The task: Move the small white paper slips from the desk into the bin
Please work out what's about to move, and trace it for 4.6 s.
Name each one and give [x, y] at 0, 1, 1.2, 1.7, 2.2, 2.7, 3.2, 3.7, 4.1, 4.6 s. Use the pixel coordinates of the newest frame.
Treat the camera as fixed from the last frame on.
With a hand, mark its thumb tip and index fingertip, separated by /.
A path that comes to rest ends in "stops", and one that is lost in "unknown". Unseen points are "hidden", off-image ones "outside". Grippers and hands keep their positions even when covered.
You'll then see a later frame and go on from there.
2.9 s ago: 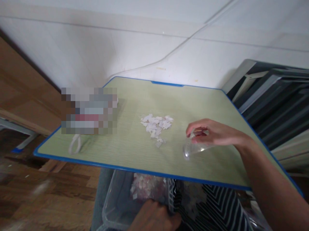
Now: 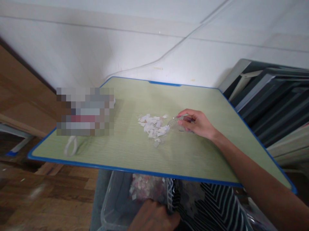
clear plastic protractor: [179, 124] [187, 124] [187, 127] [197, 158] [201, 161] [184, 132] [180, 135] [174, 138] [173, 139] [180, 144]
small white paper slip: [166, 129] [173, 131] [174, 135] [198, 181] [198, 185] hidden hidden hidden hidden hidden
small greyish-white paper slip: hidden [167, 143] [167, 143] [167, 143] [167, 143] [167, 143] [164, 152] [164, 153] [164, 153] [164, 159]
right hand: [178, 122]/[179, 119] [183, 121]/[184, 119] [184, 124]/[184, 123] [192, 158]/[188, 155] [197, 162]/[192, 159] [181, 128]/[182, 126] [177, 134]/[179, 131] [173, 136]/[176, 134] [172, 136]/[175, 134] [175, 141]/[179, 139]

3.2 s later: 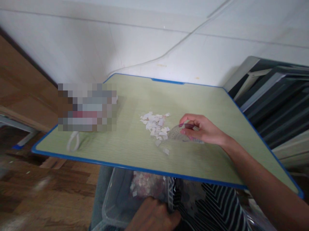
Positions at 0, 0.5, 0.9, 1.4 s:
clear plastic protractor: [182, 134] [176, 137] [176, 137] [182, 144]
small greyish-white paper slip: [166, 151] [166, 152] [166, 152] [166, 157]
right hand: [179, 133]/[181, 130] [175, 135]/[178, 132] [174, 134]/[177, 132] [178, 140]/[181, 138]

